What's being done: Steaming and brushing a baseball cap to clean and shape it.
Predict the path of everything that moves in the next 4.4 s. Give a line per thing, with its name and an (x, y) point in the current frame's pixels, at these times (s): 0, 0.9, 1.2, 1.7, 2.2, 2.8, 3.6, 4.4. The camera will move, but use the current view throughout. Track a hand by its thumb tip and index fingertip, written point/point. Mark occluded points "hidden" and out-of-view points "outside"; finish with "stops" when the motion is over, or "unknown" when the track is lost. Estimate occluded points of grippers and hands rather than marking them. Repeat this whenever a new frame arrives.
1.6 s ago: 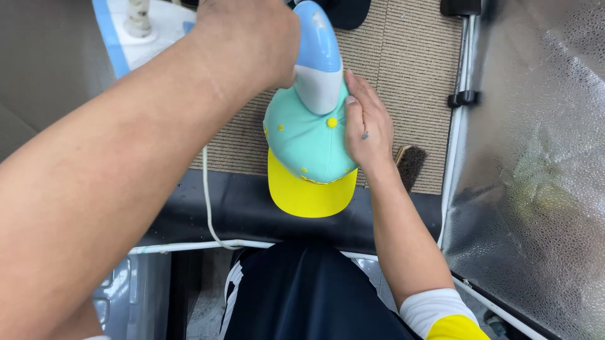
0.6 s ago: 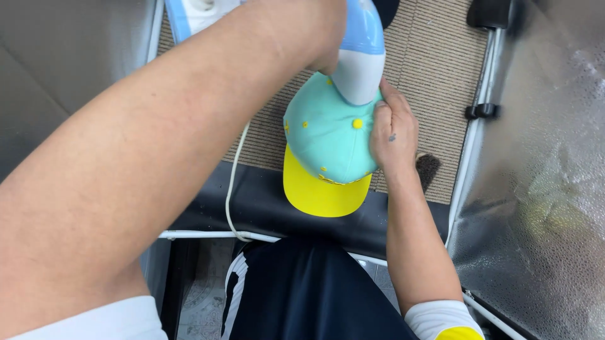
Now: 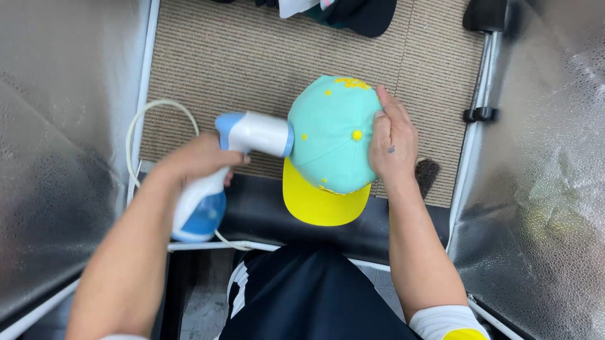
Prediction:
white and blue handheld garment steamer: (221, 167) (240, 210) (349, 188) (509, 153) (460, 155) (457, 144) (457, 105) (455, 87)
left hand: (247, 164)/(241, 163) (252, 219)/(240, 196) (366, 227)/(369, 212) (392, 200)/(386, 155) (357, 191)/(358, 172) (355, 180)/(357, 169) (335, 184)/(362, 177) (338, 181)/(362, 178)
right hand: (387, 115)/(380, 90) (398, 148)/(399, 127) (354, 266)/(371, 196) (476, 143)/(488, 141) (437, 168)/(444, 124) (443, 165)/(448, 112) (441, 131)/(452, 88) (427, 100)/(456, 94)

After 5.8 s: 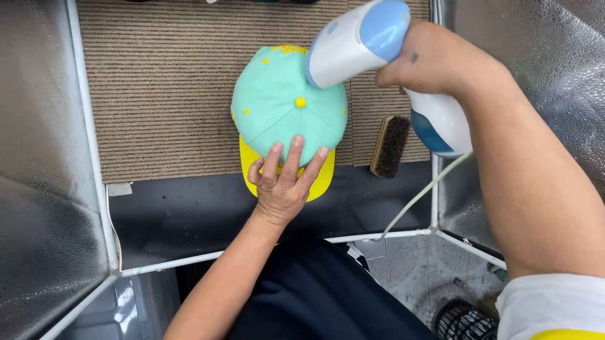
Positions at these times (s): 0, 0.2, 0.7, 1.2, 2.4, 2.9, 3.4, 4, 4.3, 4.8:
white and blue handheld garment steamer: (402, 66) (413, 115) (365, 153) (199, 180) (230, 182) (125, 146) (56, 114) (48, 115) stops
wooden bristle brush: (389, 146) (389, 146) (389, 146) (389, 146) (389, 146) (389, 146) (389, 146) (389, 146) (389, 154) (393, 117)
left hand: (297, 154)/(324, 149) (297, 154)/(324, 150) (318, 230)/(301, 182) (206, 211)/(189, 209) (243, 196)/(214, 182) (160, 151)/(126, 155) (102, 98)/(75, 96) (191, 168)/(163, 165) (262, 180)/(253, 173) (260, 180)/(256, 175)
right hand: (385, 81)/(401, 76) (403, 134)/(406, 101) (329, 188)/(345, 162) (347, 146)/(340, 126) (330, 94)/(320, 75) (331, 97)/(320, 76) (336, 96)/(323, 73) (389, 99)/(401, 84) (386, 124)/(403, 110) (412, 149)/(393, 110)

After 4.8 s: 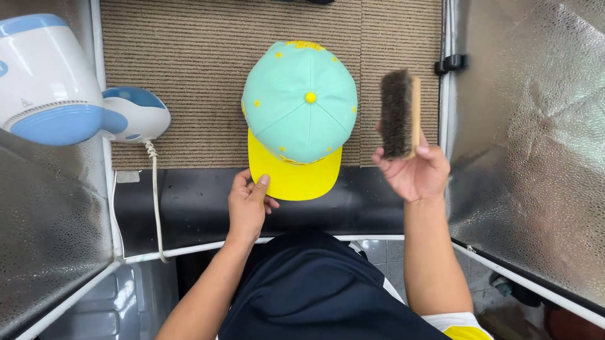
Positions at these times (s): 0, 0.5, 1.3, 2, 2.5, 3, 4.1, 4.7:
wooden bristle brush: (400, 115) (404, 120) (311, 64) (273, 116) (275, 173) (325, 147) (320, 101) (390, 177)
left hand: (264, 175)/(261, 171) (262, 176)/(259, 173) (300, 171)/(315, 157) (313, 162)/(309, 147) (313, 162)/(313, 146) (296, 170)/(286, 150) (275, 188)/(250, 163) (268, 186)/(245, 168)
right hand: (417, 151)/(400, 112) (401, 131)/(417, 116) (344, 70)/(341, 41) (301, 109)/(294, 74) (314, 117)/(307, 90) (344, 100)/(352, 69) (334, 66)/(334, 39) (381, 141)/(393, 123)

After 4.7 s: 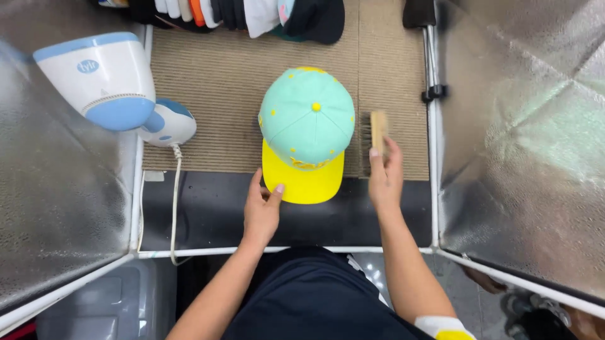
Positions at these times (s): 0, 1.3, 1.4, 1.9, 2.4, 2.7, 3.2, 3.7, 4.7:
wooden bristle brush: (375, 139) (271, 82) (259, 78) (246, 132) (310, 141) (251, 138) (309, 103) (256, 79) (398, 143)
left hand: (278, 187)/(258, 174) (276, 77)/(254, 81) (266, 83)/(254, 74) (254, 156)/(235, 133) (309, 169)/(308, 144) (255, 148)/(246, 141) (301, 136)/(305, 106) (255, 92)/(244, 74) (160, 107)/(126, 102)
right hand: (377, 150)/(387, 137) (315, 157)/(315, 140) (312, 156)/(315, 139) (320, 145)/(321, 134) (328, 92)/(327, 88) (330, 88)/(331, 87) (339, 84)/(337, 82) (338, 83)/(334, 88) (387, 139)/(403, 136)

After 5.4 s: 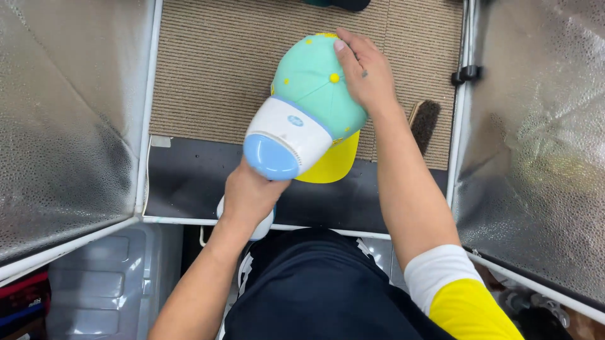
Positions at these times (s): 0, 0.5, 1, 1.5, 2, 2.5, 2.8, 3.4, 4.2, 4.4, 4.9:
white and blue handheld garment steamer: (272, 162) (254, 146) (286, 118) (262, 115) (286, 112) (221, 125) (252, 120) (268, 143) (258, 170) (254, 166) (223, 144)
left hand: (290, 174)/(263, 145) (288, 159)/(271, 131) (321, 133)/(332, 126) (298, 125)/(306, 124) (316, 146)/(327, 132) (266, 126)/(270, 122) (300, 114)/(301, 112) (288, 158)/(274, 133) (273, 154)/(271, 155) (268, 147)/(267, 150) (247, 133)/(245, 132)

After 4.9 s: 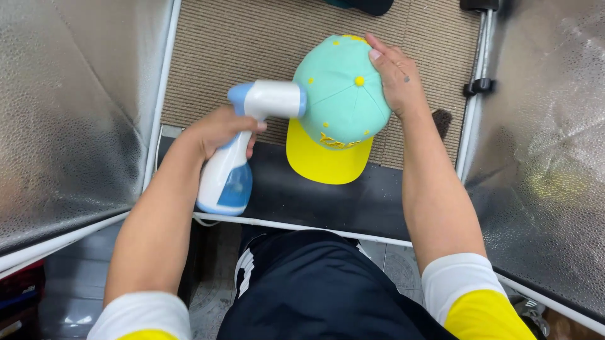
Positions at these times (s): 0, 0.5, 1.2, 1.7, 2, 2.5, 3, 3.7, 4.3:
white and blue handheld garment steamer: (241, 140) (294, 122) (168, 54) (146, 50) stops
wooden bristle brush: (440, 127) (440, 127) (440, 127) (431, 129) (430, 135) (364, 114) (396, 72) (413, 118) (318, 111)
left hand: (264, 130)/(261, 129) (306, 133)/(288, 106) (206, 69)/(182, 60) (185, 52)/(165, 46) (231, 119)/(195, 108) (308, 159)/(309, 166) stops
right hand: (373, 53)/(369, 36) (373, 50)/(368, 35) (405, 81)/(392, 70) (419, 122)/(444, 110) (427, 122)/(458, 100) (381, 144)/(401, 144) (394, 108)/(395, 77) (407, 134)/(421, 113) (328, 140)/(318, 126)

